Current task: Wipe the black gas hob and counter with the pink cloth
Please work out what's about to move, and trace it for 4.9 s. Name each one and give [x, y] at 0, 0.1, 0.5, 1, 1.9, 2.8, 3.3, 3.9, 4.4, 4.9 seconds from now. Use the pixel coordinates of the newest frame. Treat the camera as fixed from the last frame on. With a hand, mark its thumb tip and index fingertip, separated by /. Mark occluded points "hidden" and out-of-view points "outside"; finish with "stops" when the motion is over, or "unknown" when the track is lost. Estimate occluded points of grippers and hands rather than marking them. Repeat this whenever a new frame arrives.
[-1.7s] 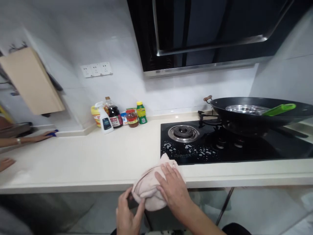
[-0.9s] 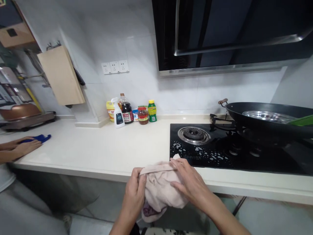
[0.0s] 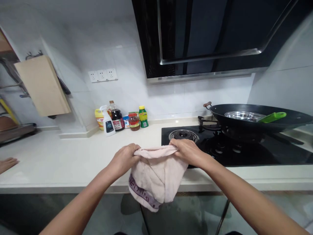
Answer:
pink cloth: [156, 175] [154, 173] [147, 145] [143, 137] [147, 161] [171, 135] [169, 162] [163, 162] [197, 157] [202, 141]
left hand: [136, 157]/[141, 156] [134, 152]/[140, 150] [124, 131]/[128, 129] [118, 126]/[118, 128] [136, 114]/[136, 118] [144, 125]/[141, 125] [146, 159]/[147, 153] [138, 162]/[139, 156] [139, 162]/[141, 162] [141, 165]/[140, 163]
right hand: [175, 151]/[172, 150] [176, 147]/[175, 149] [170, 115]/[167, 116] [164, 105]/[159, 105] [154, 144]/[149, 142] [198, 131]/[189, 128] [174, 160]/[172, 150] [158, 160]/[156, 155] [187, 146]/[193, 145] [198, 135]/[202, 133]

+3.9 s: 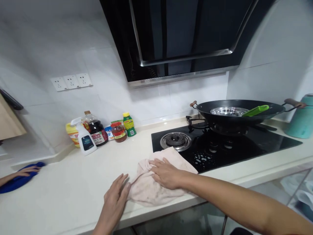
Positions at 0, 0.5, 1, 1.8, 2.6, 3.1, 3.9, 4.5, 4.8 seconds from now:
pink cloth: [159, 178] [193, 162] [195, 143] [167, 172] [159, 155] [179, 177] [197, 168] [237, 170] [268, 165]
left hand: [127, 184]/[129, 176] [129, 185]/[132, 182] [132, 187]/[131, 184] [132, 192]/[133, 185] [125, 191]/[128, 187] unknown
right hand: [152, 176]/[149, 170] [182, 152]/[187, 149] [190, 137]/[193, 134] [154, 161]/[155, 153] [149, 148]/[151, 143] [170, 167]/[169, 156] [194, 161]/[191, 151] [235, 155]/[231, 149] [263, 147]/[270, 141]

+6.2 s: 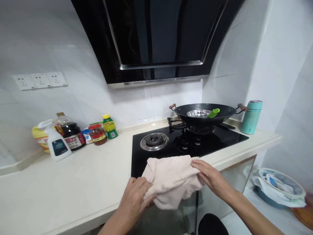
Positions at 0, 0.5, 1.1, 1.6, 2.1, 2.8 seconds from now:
pink cloth: [171, 180] [164, 174] [160, 180] [125, 189] [166, 161] [174, 167]
left hand: [156, 193]/[153, 190] [139, 156]/[136, 152] [133, 168]/[133, 164] [103, 182]/[102, 181] [104, 183]/[105, 183] [105, 184]/[105, 185]
right hand: [200, 173]/[190, 167] [185, 146]/[184, 146] [176, 160]/[173, 154] [114, 194]/[120, 174] [162, 157]/[163, 150] [173, 160]/[169, 152]

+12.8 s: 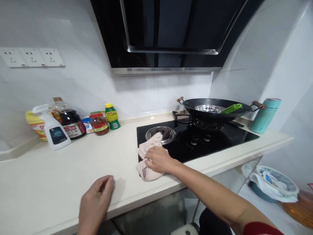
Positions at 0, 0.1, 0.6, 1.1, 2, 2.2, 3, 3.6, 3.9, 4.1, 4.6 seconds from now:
pink cloth: [152, 157] [148, 165] [197, 159] [234, 142] [143, 197] [187, 174] [231, 153] [162, 179] [132, 194] [145, 202] [170, 179]
left hand: [112, 180]/[112, 181] [111, 180]/[111, 181] [110, 179]/[110, 180] [109, 179]/[109, 179] [108, 179]/[108, 180] [109, 177]/[108, 179] [115, 177]/[113, 179] [121, 184]/[122, 179] [155, 211]/[147, 185] [162, 217]/[150, 183] [191, 188]/[188, 173]
right hand: [146, 163]/[146, 160] [146, 171]/[144, 167] [200, 158]/[199, 156] [236, 141]/[236, 137] [147, 207]/[147, 189] [192, 179]/[192, 167] [234, 164]/[233, 152] [164, 195]/[158, 183] [130, 214]/[121, 195] [170, 199]/[160, 181] [186, 161]/[184, 155]

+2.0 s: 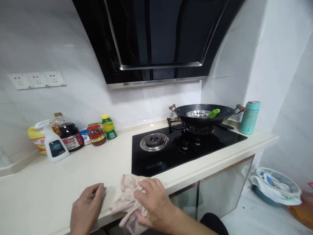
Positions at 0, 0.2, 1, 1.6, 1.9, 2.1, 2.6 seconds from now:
pink cloth: [133, 201] [175, 177] [220, 155] [154, 184] [122, 199] [135, 206] [161, 184]
left hand: [101, 187]/[102, 188] [102, 185]/[102, 187] [108, 185]/[107, 187] [112, 190]/[114, 185] [142, 213]/[135, 188] [151, 221]/[140, 188] [181, 192]/[177, 177]
right hand: [137, 211]/[137, 194] [181, 182]/[179, 170] [223, 166]/[222, 154] [155, 200]/[150, 188] [121, 220]/[112, 201] [157, 201]/[148, 185] [176, 165]/[176, 160]

